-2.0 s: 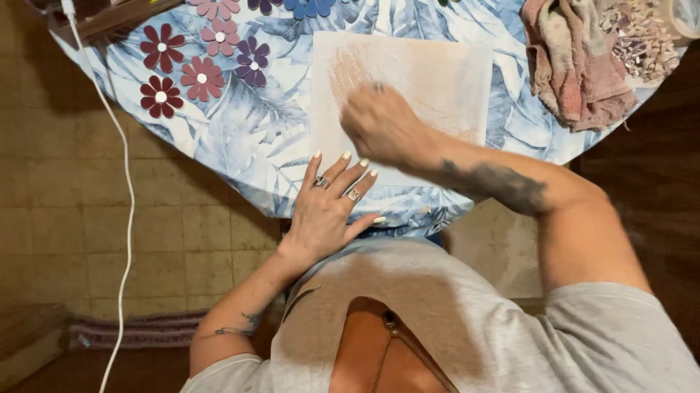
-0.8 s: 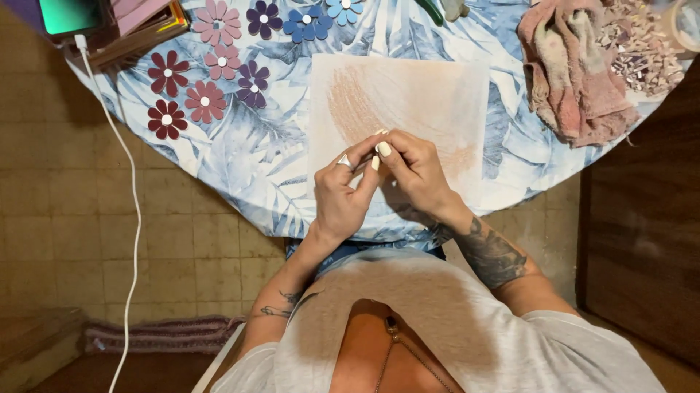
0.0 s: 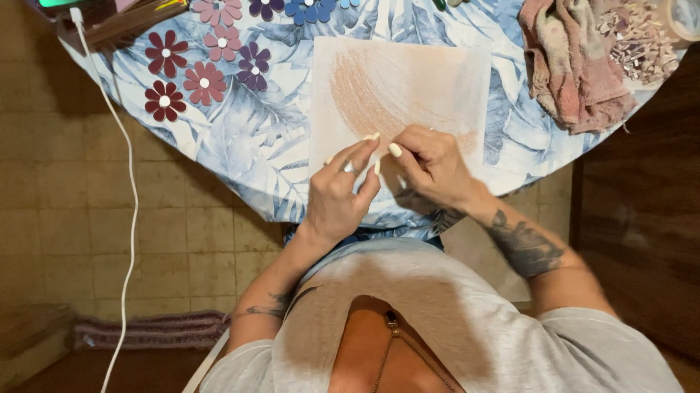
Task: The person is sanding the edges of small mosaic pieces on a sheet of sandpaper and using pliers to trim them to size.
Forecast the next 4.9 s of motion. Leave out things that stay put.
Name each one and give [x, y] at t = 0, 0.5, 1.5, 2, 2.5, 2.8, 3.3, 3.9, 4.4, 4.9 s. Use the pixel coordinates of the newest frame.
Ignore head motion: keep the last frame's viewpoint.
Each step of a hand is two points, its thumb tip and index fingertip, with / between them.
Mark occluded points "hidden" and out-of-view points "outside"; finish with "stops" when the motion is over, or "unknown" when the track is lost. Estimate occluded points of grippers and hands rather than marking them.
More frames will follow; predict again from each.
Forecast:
left hand: [374, 165]/[377, 141] [372, 207]/[363, 176] [376, 204]/[364, 166] [377, 160]/[383, 136] [378, 165]/[386, 147] [372, 205]/[367, 180] [375, 216]/[366, 180] [377, 167]/[376, 137] [375, 168]/[370, 142] [361, 190]/[358, 169]
right hand: [392, 146]/[393, 158] [336, 124]/[345, 126] [421, 162]/[428, 157] [384, 143]/[375, 155] [384, 152]/[384, 166] [400, 165]/[409, 168] [359, 164]/[366, 159] [386, 141]/[383, 155] [381, 152]/[382, 161] [387, 167]/[390, 158]

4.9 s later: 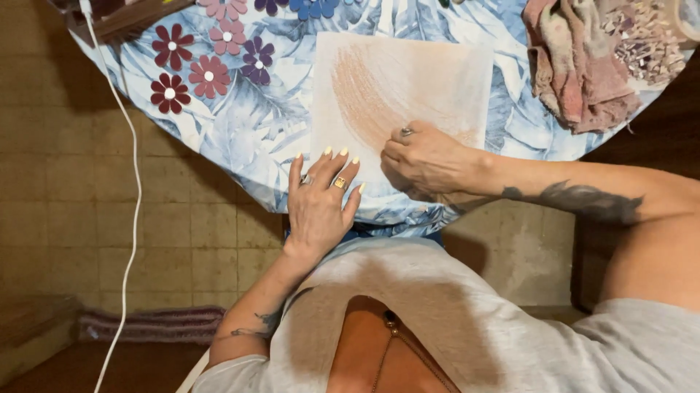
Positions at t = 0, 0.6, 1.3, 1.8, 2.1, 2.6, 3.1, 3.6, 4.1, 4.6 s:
left hand: [361, 185]/[358, 164] [364, 185]/[360, 157] [375, 161]/[375, 134] [373, 162]/[375, 137] [371, 192]/[367, 169] [377, 203]/[366, 169] [380, 208]/[368, 171] [379, 177]/[375, 144] [387, 156]/[390, 133] [379, 167]/[382, 144]
right hand: [388, 164]/[391, 155] [406, 160]/[411, 155] [378, 141]/[374, 155] [375, 149]/[372, 160] [353, 148]/[367, 143] [401, 175]/[400, 165] [334, 118]/[344, 114] [396, 147]/[402, 154] [392, 133]/[373, 142] [389, 154]/[390, 162]

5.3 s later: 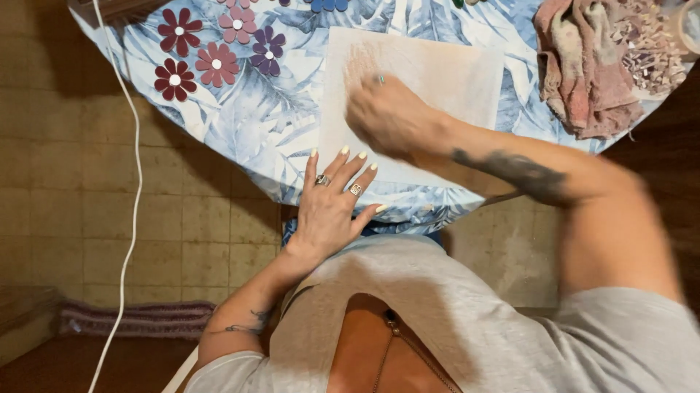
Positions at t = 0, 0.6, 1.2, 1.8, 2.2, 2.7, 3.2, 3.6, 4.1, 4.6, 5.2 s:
small round white mosaic piece: hidden [392, 136] [396, 131] hidden hidden hidden hidden [400, 124] hidden hidden hidden
left hand: [377, 205]/[373, 171] [390, 151]/[392, 119] [394, 142]/[398, 117] [378, 183]/[373, 154] [374, 192]/[369, 159] [377, 197]/[368, 159] [390, 169]/[383, 129] [399, 141]/[402, 113] [378, 161]/[372, 133] [371, 171]/[362, 144] [371, 174]/[362, 147]
right hand: [346, 121]/[361, 115] [393, 132]/[383, 146] [405, 127]/[386, 143] [421, 162]/[427, 159] [352, 112]/[359, 114] [351, 113]/[359, 114] [420, 130]/[429, 133] [402, 120]/[389, 135] [404, 156]/[413, 156] [356, 118]/[366, 120] [353, 99]/[363, 102]

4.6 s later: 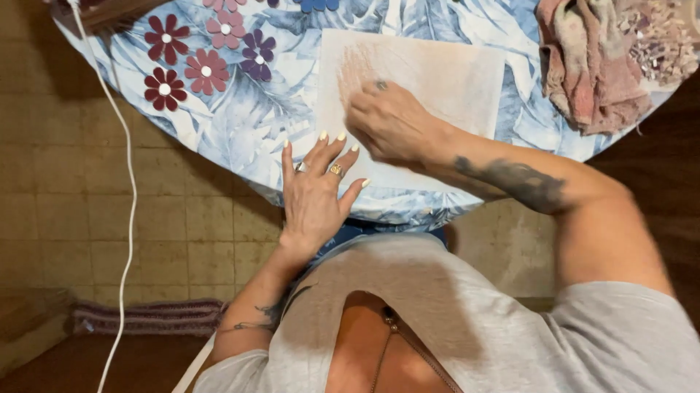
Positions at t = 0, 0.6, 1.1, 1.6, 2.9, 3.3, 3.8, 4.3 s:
left hand: [366, 179]/[357, 152] [367, 182]/[357, 155] [378, 170]/[372, 139] [394, 156]/[395, 137] [383, 224]/[370, 184] stops
right hand: [349, 126]/[360, 127] [346, 106]/[357, 108] [408, 156]/[407, 162] [399, 140]/[384, 150] [362, 171]/[365, 161] [432, 157]/[441, 155] [408, 164]/[418, 171] [373, 170]/[381, 163]

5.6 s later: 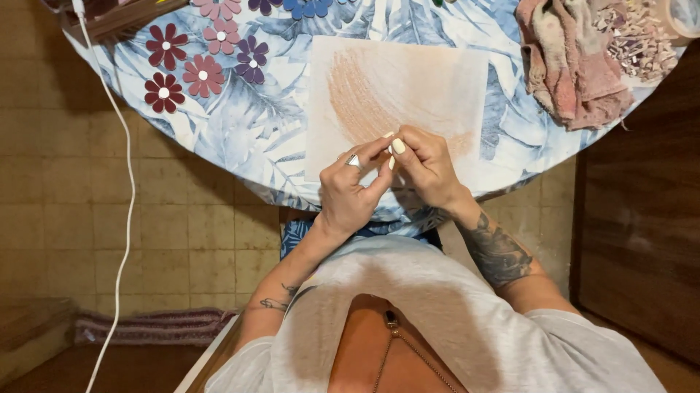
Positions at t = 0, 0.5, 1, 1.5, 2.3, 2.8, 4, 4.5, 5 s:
small round white mosaic piece: [392, 148] [384, 151] hidden hidden hidden [372, 152] [386, 152] [377, 144] [373, 148]
left hand: [389, 160]/[388, 135] [382, 160]/[385, 138] [378, 175]/[376, 148] [371, 205]/[363, 171] [366, 171]/[362, 137] [369, 163]/[368, 139] [366, 175]/[362, 140] [370, 159]/[372, 134] [373, 158]/[371, 134]
right hand: [395, 141]/[392, 160] [390, 143]/[393, 175] [396, 155]/[394, 163] [340, 129]/[347, 126] [391, 147]/[392, 158] [376, 148]/[371, 161] [391, 153]/[390, 166] [383, 141]/[371, 155] [387, 149]/[371, 162]

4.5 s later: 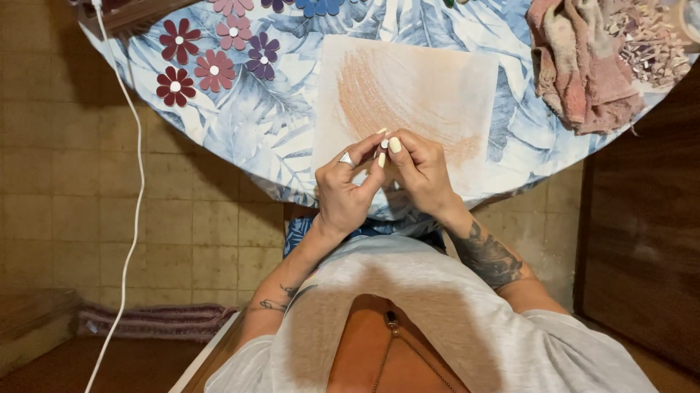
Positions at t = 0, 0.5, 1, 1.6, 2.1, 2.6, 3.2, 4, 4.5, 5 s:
small round white mosaic piece: [385, 143] [381, 146] [387, 147] hidden hidden hidden [391, 123] [391, 120] [396, 124] [391, 132]
left hand: [377, 158]/[380, 132] [380, 156]/[379, 133] [378, 162]/[380, 142] [353, 166]/[350, 154] [351, 229]/[348, 224] [357, 248]/[352, 245] [389, 124]/[391, 113] [388, 125]/[390, 107] [391, 129]/[391, 114] [385, 138]/[387, 123]
right hand: [391, 139]/[379, 154] [394, 148]/[378, 161] [393, 139]/[381, 154] [397, 191]/[396, 188] [416, 195]/[417, 196] [431, 197]/[431, 200] [393, 123]/[375, 130] [393, 125]/[381, 127] [405, 121]/[390, 126] [395, 129]/[383, 138]

